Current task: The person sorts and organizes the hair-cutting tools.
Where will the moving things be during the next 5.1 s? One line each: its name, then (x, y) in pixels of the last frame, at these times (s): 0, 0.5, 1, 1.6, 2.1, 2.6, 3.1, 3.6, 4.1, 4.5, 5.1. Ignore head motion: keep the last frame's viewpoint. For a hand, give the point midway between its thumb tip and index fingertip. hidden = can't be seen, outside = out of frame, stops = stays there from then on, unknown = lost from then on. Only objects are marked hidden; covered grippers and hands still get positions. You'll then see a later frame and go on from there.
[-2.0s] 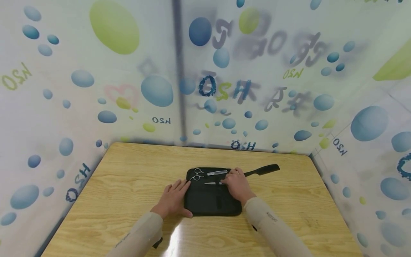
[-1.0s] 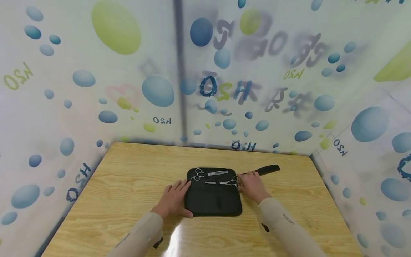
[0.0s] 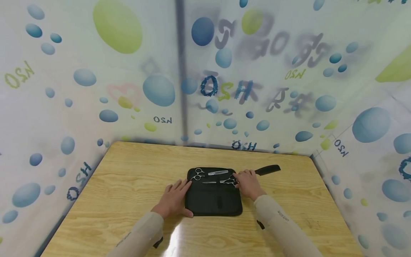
black handled comb: (262, 171) (262, 171) (262, 171) (262, 171) (262, 171) (262, 171) (262, 171) (263, 170) (259, 170) (254, 172) (253, 172)
right hand: (231, 180) (229, 180) (224, 183) (222, 183) (219, 183) (219, 183) (233, 172) (243, 174) (245, 179) (257, 185) (258, 185)

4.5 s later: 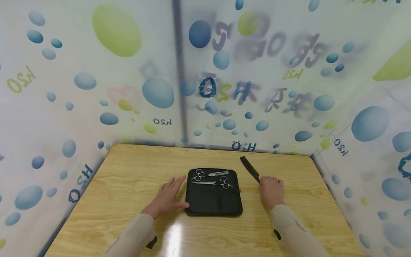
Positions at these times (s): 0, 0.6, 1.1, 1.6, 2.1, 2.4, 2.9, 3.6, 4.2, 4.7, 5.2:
black handled comb: (254, 173) (253, 172) (251, 171) (242, 169) (221, 172) (210, 180) (203, 189) (200, 190) (199, 199) stops
right hand: (257, 185) (258, 185) (258, 185) (249, 181) (232, 183) (224, 187) (215, 193) (215, 192) (230, 189) (233, 196) (232, 197)

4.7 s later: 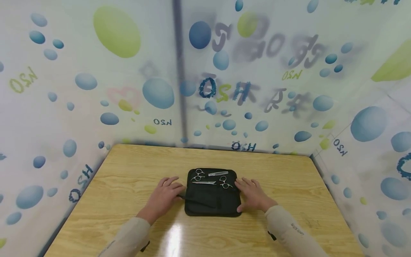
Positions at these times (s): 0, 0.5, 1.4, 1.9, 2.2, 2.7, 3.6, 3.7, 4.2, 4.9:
black handled comb: (197, 202) (198, 202) (200, 203) (203, 205) (205, 206) (209, 207) (210, 207) stops
left hand: (180, 193) (181, 195) (186, 197) (193, 199) (195, 200) (200, 202) (194, 202) (191, 203) stops

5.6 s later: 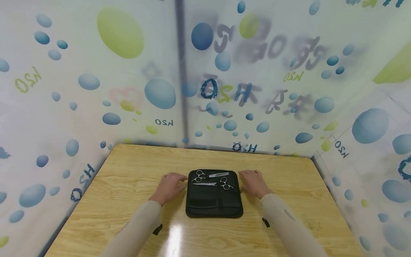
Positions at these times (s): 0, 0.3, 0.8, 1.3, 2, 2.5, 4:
left hand: (183, 183) (187, 195) (189, 191) (187, 178) (186, 177) (186, 171) (192, 195)
right hand: (237, 179) (234, 180) (234, 180) (233, 179) (234, 178) (235, 176) (238, 189)

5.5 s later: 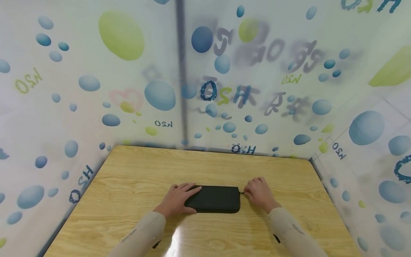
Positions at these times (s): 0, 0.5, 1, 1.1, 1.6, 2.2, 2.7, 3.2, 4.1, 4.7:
right hand: (241, 193) (242, 197) (238, 196) (237, 196) (241, 201) (241, 206) (240, 210) (238, 214) (229, 218) (222, 218)

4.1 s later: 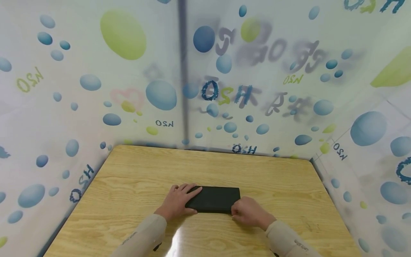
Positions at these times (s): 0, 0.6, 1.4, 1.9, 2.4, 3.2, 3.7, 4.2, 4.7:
black zippered tool case: (213, 199) (213, 199) (213, 198) (213, 198) (213, 199) (213, 198) (213, 197) (212, 196) (211, 189)
right hand: (230, 218) (223, 218) (210, 218) (205, 218) (203, 218) (205, 217) (203, 216) (202, 214) (215, 205)

